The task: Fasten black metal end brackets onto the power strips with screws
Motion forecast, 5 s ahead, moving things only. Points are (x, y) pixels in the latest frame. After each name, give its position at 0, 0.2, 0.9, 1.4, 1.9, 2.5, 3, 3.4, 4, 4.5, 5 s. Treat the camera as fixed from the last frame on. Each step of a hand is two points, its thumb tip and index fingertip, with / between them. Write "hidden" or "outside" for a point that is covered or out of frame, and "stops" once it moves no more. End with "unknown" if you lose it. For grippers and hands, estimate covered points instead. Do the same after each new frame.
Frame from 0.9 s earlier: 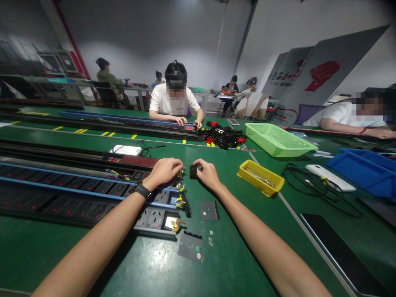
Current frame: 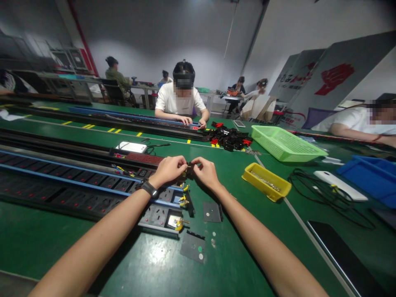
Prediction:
left hand: (186, 166)/(186, 166) (186, 166)/(185, 166) (184, 166)/(186, 169) (185, 164)/(185, 166) (186, 165)/(186, 168) (190, 173)/(189, 163) stops
right hand: (195, 166)/(191, 164) (194, 167)/(190, 165) (190, 171)/(195, 160) (188, 171)/(191, 167) (187, 170)/(188, 170) (189, 170)/(190, 168) (189, 171)/(190, 170) (188, 173)/(188, 170) (188, 174)/(189, 170) (187, 176)/(188, 170) (188, 177)/(190, 170)

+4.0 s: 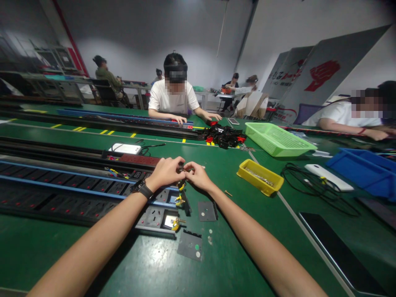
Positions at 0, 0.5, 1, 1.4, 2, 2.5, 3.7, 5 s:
left hand: (184, 172)/(184, 163) (183, 172)/(183, 160) (184, 171)/(185, 163) (183, 172)/(183, 163) (179, 161)/(182, 162) (179, 162)/(182, 165) (178, 169)/(182, 170) (175, 163)/(176, 167)

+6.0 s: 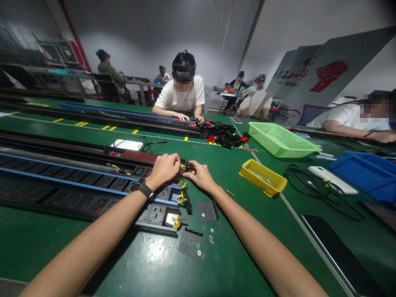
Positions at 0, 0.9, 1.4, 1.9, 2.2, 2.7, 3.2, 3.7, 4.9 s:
right hand: (183, 174)/(186, 164) (183, 175)/(186, 163) (182, 175)/(187, 161) (183, 176)/(186, 162) (183, 176)/(186, 162) (183, 176)/(186, 162) (184, 177)/(185, 161) (195, 167)/(192, 161) (191, 168)/(190, 164)

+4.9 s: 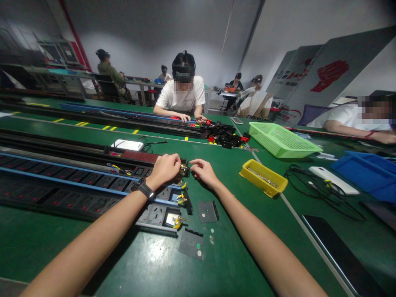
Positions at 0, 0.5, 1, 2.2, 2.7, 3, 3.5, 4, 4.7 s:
right hand: (192, 168)/(190, 164) (191, 168)/(190, 165) (191, 168)/(190, 165) (191, 161)/(193, 170) (191, 162)/(192, 164) (191, 163)/(194, 165) (194, 158)/(197, 165) (196, 157)/(197, 168) (196, 156)/(200, 169)

